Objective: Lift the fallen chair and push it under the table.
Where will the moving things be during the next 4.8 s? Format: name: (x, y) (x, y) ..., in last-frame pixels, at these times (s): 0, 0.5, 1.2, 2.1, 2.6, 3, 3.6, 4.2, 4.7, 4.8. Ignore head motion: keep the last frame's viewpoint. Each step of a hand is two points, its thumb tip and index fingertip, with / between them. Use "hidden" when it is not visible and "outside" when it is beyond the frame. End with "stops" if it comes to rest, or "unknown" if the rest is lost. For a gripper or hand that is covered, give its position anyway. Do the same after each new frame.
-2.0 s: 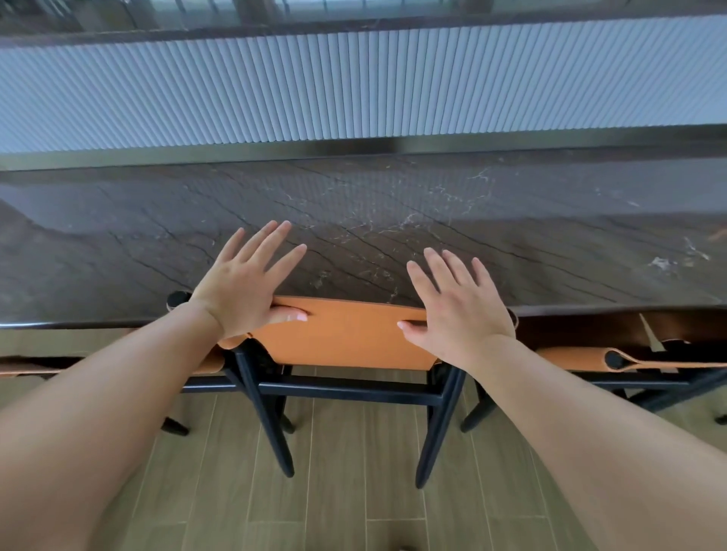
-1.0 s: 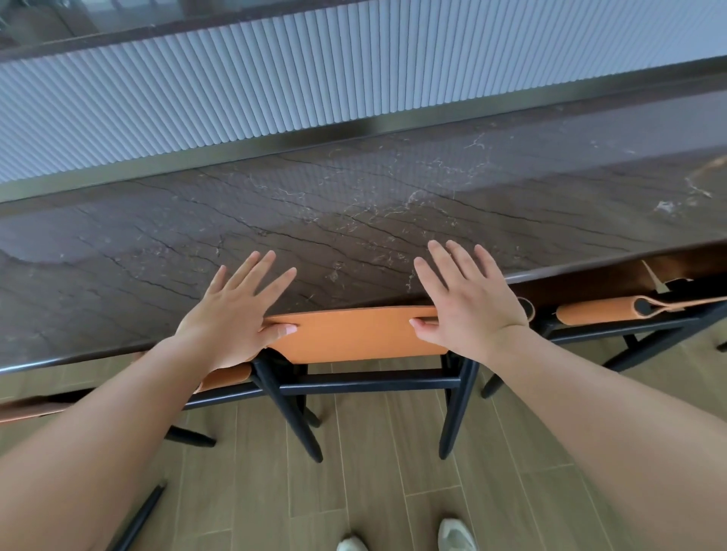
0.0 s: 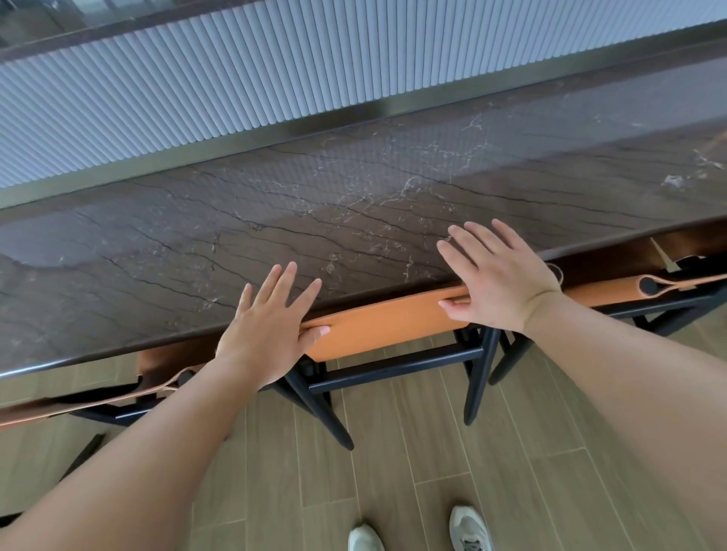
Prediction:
orange leather chair with black frame: (384, 329) (399, 360) (407, 364) (414, 339) (403, 337) (405, 335) (404, 339) (438, 331) stops
left hand: (323, 325)/(313, 277) (329, 376)/(319, 333) (362, 402)/(356, 364) (360, 352)/(362, 307) (349, 349)/(344, 308) (355, 345)/(349, 310) (367, 363)/(341, 314) (213, 499)/(229, 469) outside outside
right hand: (446, 303)/(449, 243) (459, 352)/(467, 294) (490, 380)/(499, 322) (482, 327)/(490, 274) (465, 328)/(473, 278) (468, 324)/(476, 279) (460, 339)/(459, 286) (375, 387)/(366, 381) outside outside

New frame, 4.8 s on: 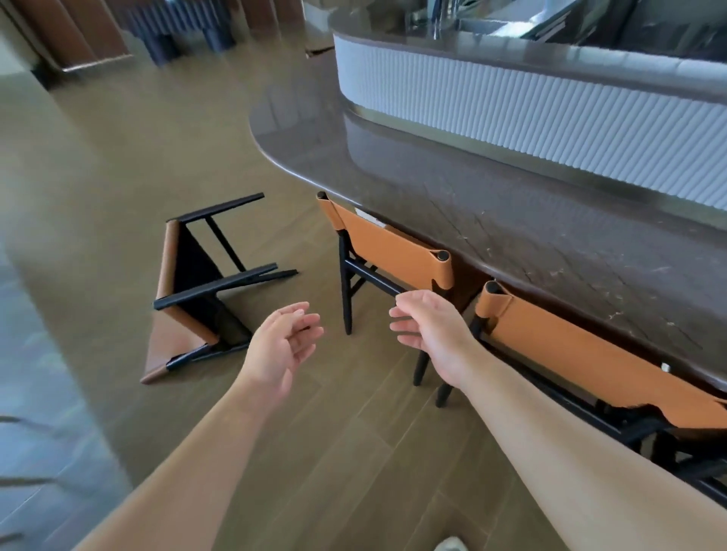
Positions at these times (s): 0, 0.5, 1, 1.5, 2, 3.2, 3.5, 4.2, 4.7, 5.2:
left hand: (294, 317)/(307, 307) (16, 389)/(34, 371) outside outside outside outside outside outside/(3, 124) outside/(7, 123) outside/(1, 154)
right hand: (399, 298)/(395, 297) (134, 348)/(133, 350) (25, 341)/(24, 345) outside outside outside outside (13, 131)/(14, 132) outside outside

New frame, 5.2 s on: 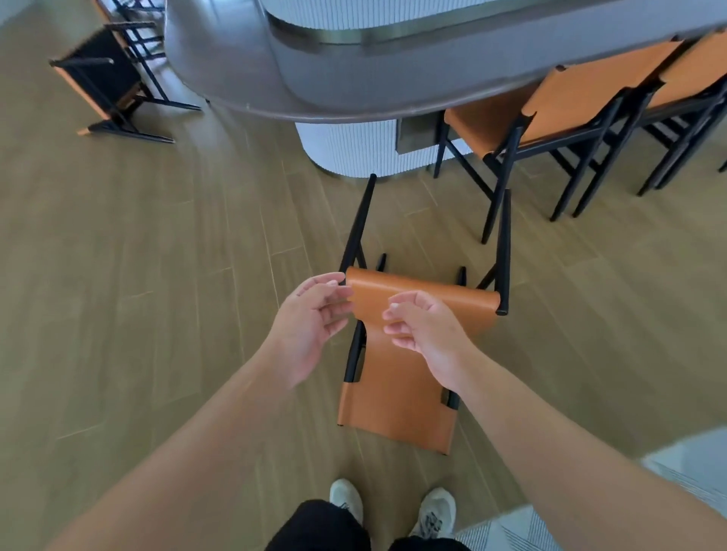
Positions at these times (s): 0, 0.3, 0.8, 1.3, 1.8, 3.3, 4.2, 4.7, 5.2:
orange leather chair with black frame: (409, 352) (409, 352) (409, 352) (409, 352) (404, 353) (420, 305) (420, 308) (432, 277) (459, 246)
left hand: (331, 285)/(344, 275) (378, 309)/(390, 304) (384, 365)/(389, 365) (385, 417)/(388, 409) (366, 432)/(389, 413) (364, 386)/(403, 372) (363, 379)/(397, 376) (369, 347)/(408, 345) (390, 315)/(426, 308)
right hand: (391, 307)/(387, 303) (424, 330)/(420, 326) (410, 379)/(410, 377) (407, 439)/(412, 418) (412, 438)/(409, 413) (436, 406)/(422, 372) (450, 406)/(432, 390) (470, 371)/(448, 359) (496, 328)/(475, 313)

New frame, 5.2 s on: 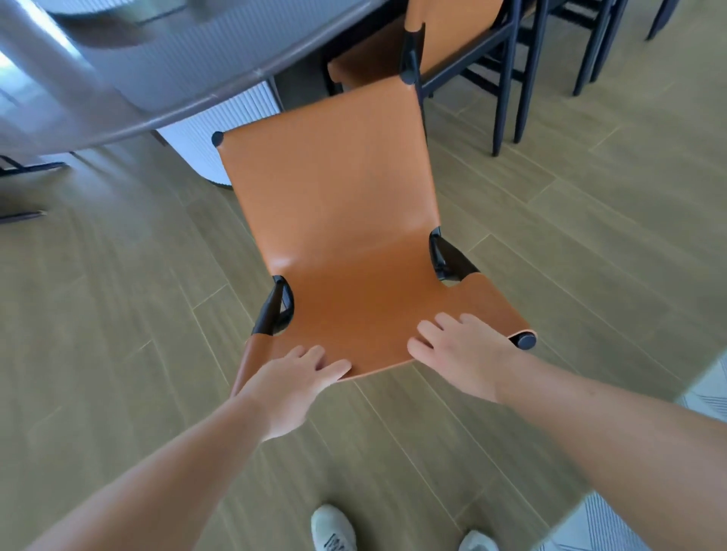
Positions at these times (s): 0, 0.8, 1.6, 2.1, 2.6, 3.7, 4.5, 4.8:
orange leather chair with black frame: (354, 256) (316, 196) (300, 152) (304, 129) (303, 108) (289, 91) (304, 62) (313, 51)
left hand: (297, 390)/(346, 360) (280, 266)/(299, 240) (276, 207)/(278, 151) (270, 182)/(271, 119) (260, 144)/(254, 85) (249, 98)/(247, 71) (250, 78)/(248, 75) (264, 60)/(259, 47)
right hand: (460, 355)/(421, 342) (422, 235)/(391, 219) (379, 197)/(352, 147) (370, 159)/(345, 120) (353, 125)/(323, 85) (346, 78)/(337, 44) (341, 42)/outside (349, 29)/outside

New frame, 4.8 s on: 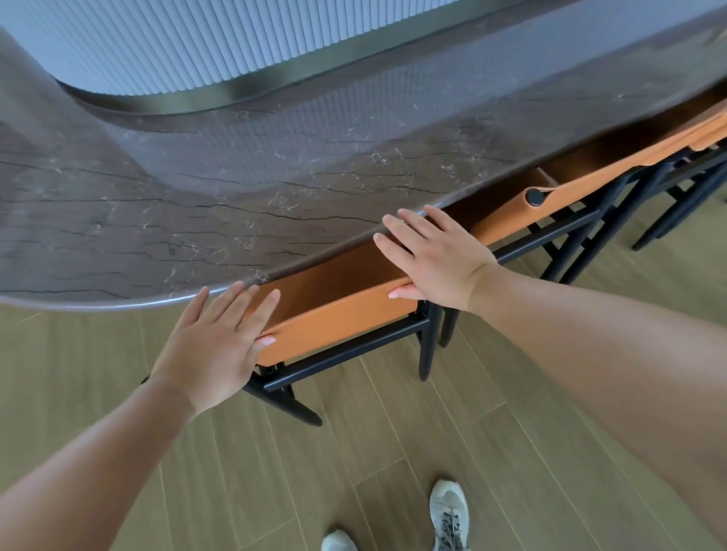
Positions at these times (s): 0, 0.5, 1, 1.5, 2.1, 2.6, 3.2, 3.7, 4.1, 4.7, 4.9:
orange leather chair with black frame: (338, 316) (362, 297) (353, 291) (344, 300) (330, 298) (340, 292) (333, 298) (334, 311) stops
left hand: (263, 335)/(264, 293) (303, 325)/(283, 266) (296, 308)/(278, 250) (283, 317)/(266, 259) (260, 317)/(264, 267) (282, 310)/(276, 252) (281, 323)/(241, 251) (194, 356)/(189, 337) outside unknown
right hand: (396, 291)/(387, 231) (417, 271)/(399, 217) (408, 256)/(386, 206) (395, 270)/(377, 216) (375, 271)/(362, 220) (391, 263)/(377, 211) (390, 267)/(379, 206) (301, 281)/(296, 265) (126, 341)/(133, 345) unknown

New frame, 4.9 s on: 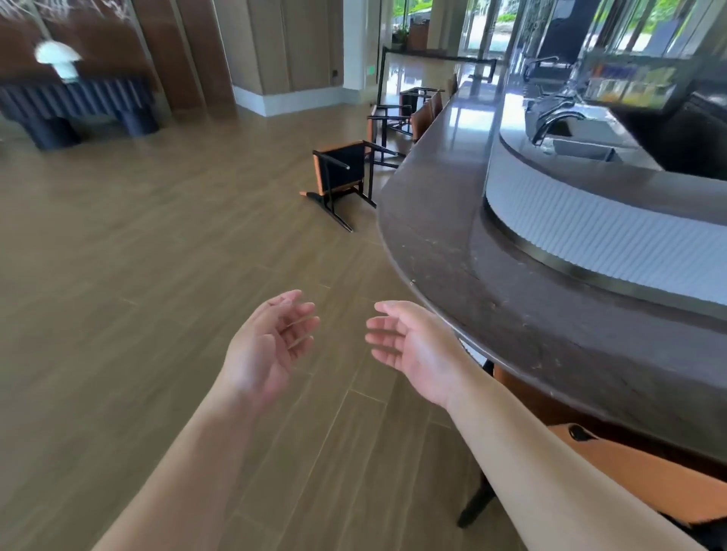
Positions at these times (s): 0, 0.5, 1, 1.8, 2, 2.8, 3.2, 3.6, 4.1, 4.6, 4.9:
left hand: (289, 304)/(300, 294) (180, 237)/(193, 229) (177, 156)/(188, 153) (85, 108)/(94, 105) (94, 104)/(100, 100) (168, 76)/(173, 74) (199, 72)/(202, 69) (213, 59)/(217, 58) (229, 60)/(232, 59) (251, 51)/(254, 50) (257, 51)/(260, 50)
right hand: (382, 308)/(374, 308) (254, 230)/(250, 232) (220, 151)/(214, 153) (119, 106)/(116, 108) (127, 103)/(125, 104) (196, 76)/(193, 77) (223, 75)/(221, 76) (233, 63)/(231, 64) (248, 63)/(247, 64) (270, 56)/(268, 55) (275, 56)/(274, 55)

